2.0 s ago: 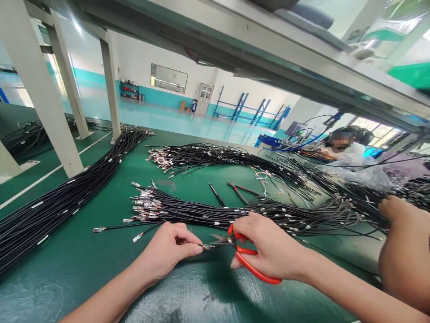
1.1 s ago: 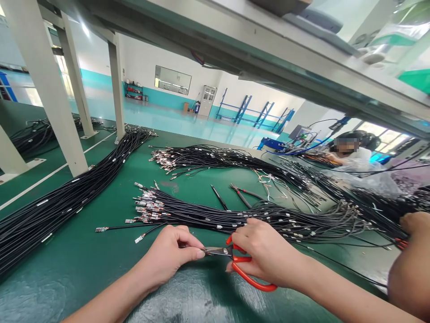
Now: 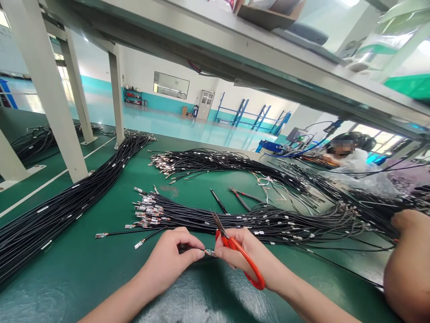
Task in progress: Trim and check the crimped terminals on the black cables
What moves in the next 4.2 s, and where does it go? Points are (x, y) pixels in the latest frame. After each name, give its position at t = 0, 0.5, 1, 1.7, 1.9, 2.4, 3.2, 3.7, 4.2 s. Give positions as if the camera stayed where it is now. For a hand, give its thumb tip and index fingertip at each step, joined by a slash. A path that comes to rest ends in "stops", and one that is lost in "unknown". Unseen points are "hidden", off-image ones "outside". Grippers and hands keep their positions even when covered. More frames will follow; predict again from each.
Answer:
orange-handled scissors: (235, 249) (236, 250) (234, 258) (232, 273) (232, 274) (232, 274) (239, 264) (236, 249) (233, 240)
black cable with crimped terminal: (204, 252) (194, 251) (193, 253) (192, 257) (192, 257) (191, 257) (195, 253) (207, 249) (198, 246)
left hand: (202, 250)/(207, 248) (216, 258)/(214, 262) (215, 257)/(212, 265) (216, 267)/(216, 273) (216, 268)/(216, 275) (214, 267)/(214, 273) (214, 257)/(212, 270) (210, 260)/(216, 253) (204, 245)/(207, 248)
right hand: (217, 250)/(223, 258) (213, 248)/(222, 258) (227, 255)/(232, 259) (234, 269)/(232, 270) (234, 268)/(234, 271) (233, 269)/(235, 271) (218, 259)/(230, 270) (218, 250)/(224, 259) (216, 247)/(223, 259)

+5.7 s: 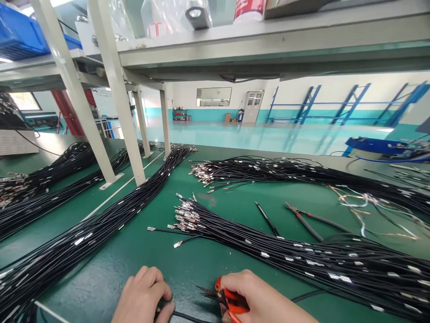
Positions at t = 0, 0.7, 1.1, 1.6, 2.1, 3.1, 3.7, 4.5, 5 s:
orange-handled scissors: (227, 300) (246, 241) (252, 229) (280, 233) (263, 246) (266, 253) (264, 253) (263, 258) (264, 252)
black cable with crimped terminal: (185, 316) (251, 302) stops
black cable with crimped terminal: hidden hidden (196, 211) (230, 223) (239, 242) (239, 248) stops
left hand: (167, 299)/(171, 297) (191, 230)/(190, 237) (196, 207)/(197, 207) (234, 222)/(235, 236) (245, 249)/(244, 266) (242, 251)/(241, 252) (243, 254)/(245, 255) (240, 249)/(239, 260) (240, 248)/(241, 247)
right hand: (234, 315)/(241, 313) (256, 250)/(246, 243) (253, 230)/(248, 226) (256, 219)/(264, 227) (240, 229)/(247, 242) (239, 236)/(249, 249) (239, 237)/(250, 249) stops

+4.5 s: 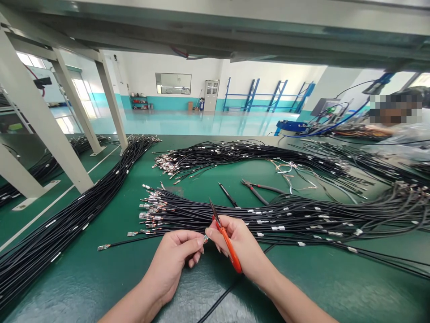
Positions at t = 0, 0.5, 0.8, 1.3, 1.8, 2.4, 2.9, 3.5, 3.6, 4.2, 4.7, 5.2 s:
orange-handled scissors: (227, 240) (228, 234) (229, 232) (229, 234) (223, 240) (224, 235) (219, 245) (219, 248) (218, 248) (219, 250) (220, 248) (224, 241)
black cable with crimped terminal: (204, 240) (204, 237) (203, 236) (201, 234) (197, 234) (194, 234) (192, 234) (192, 234) (191, 234) (191, 235) (191, 235) (192, 231)
left hand: (206, 237)/(206, 249) (206, 237)/(207, 235) (207, 241)/(210, 232) (200, 235)/(203, 234) (204, 236)/(209, 248) (200, 236)/(202, 245) (202, 239)/(203, 246) (201, 241)/(205, 248) (201, 242)/(205, 248) (201, 241)/(205, 249) (202, 240)/(205, 249) (200, 233)/(203, 244)
right hand: (202, 229)/(215, 236) (205, 228)/(213, 234) (206, 227)/(214, 232) (207, 230)/(213, 234) (201, 230)/(206, 239) (209, 235)/(221, 237) (222, 243)/(221, 245) (223, 245)/(221, 247) (222, 245)/(221, 247) (223, 244)/(223, 249) (222, 244)/(223, 248) (200, 236)/(210, 245)

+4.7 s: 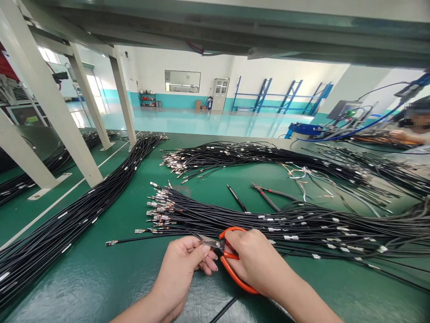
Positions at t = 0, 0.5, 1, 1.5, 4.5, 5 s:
orange-handled scissors: (229, 254) (235, 248) (238, 243) (238, 248) (233, 203) (224, 241)
black cable with crimped terminal: (200, 238) (201, 235) (208, 237) (208, 242) hidden hidden
left hand: (211, 245)/(215, 254) (210, 238)/(213, 249) (210, 239)/(213, 247) (211, 242)/(216, 244) unknown
right hand: (232, 250)/(232, 255) (210, 240)/(220, 251) (215, 235)/(223, 246) (217, 239)/(223, 248) (235, 209)/(230, 205) (224, 238)/(220, 238)

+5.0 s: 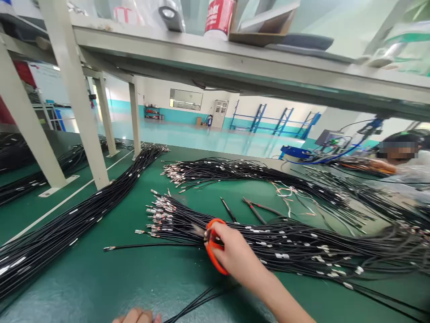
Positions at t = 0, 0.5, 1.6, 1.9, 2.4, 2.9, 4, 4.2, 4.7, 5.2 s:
orange-handled scissors: (213, 242) (194, 243) (241, 237) (237, 242) (236, 248) (229, 246) (226, 240) (226, 241) (227, 245) (228, 245)
black cable with crimped terminal: (126, 247) (126, 247) (204, 249) (198, 245) (194, 242) (195, 241) (198, 243) stops
right hand: (213, 240)/(210, 239) (204, 242)/(198, 246) (212, 229)/(218, 240) (208, 233)/(215, 243) (206, 234)/(215, 244) (204, 235)/(212, 243) (204, 231)/(212, 242) (205, 233)/(211, 242) stops

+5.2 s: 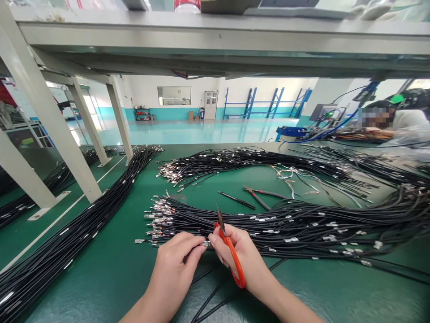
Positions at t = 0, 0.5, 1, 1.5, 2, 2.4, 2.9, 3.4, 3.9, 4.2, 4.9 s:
orange-handled scissors: (230, 249) (230, 244) (228, 241) (211, 230) (199, 198) stops
black cable with crimped terminal: (204, 245) (206, 244) (205, 243) (158, 262) (168, 259) (168, 261) (169, 264) (171, 266) (172, 269) stops
thin black pen-like tool: (238, 200) (238, 200) (238, 200) (238, 200) (238, 200) (220, 200) (190, 204) (171, 224) stops
left hand: (203, 245)/(210, 243) (203, 246)/(214, 242) (206, 241)/(207, 246) (173, 216)/(174, 222) (181, 226)/(178, 228) (180, 225)/(179, 225) (181, 225)/(181, 225) (185, 228)/(185, 230) (187, 231)/(186, 236) (187, 231)/(186, 237) (187, 234)/(189, 239)
right hand: (208, 233)/(216, 246) (207, 232)/(217, 244) (205, 230)/(216, 242) (215, 232)/(213, 231) (202, 197)/(205, 194) (231, 201)/(231, 199) (211, 204)/(208, 206) (195, 228)/(186, 226) (195, 231)/(185, 215) stops

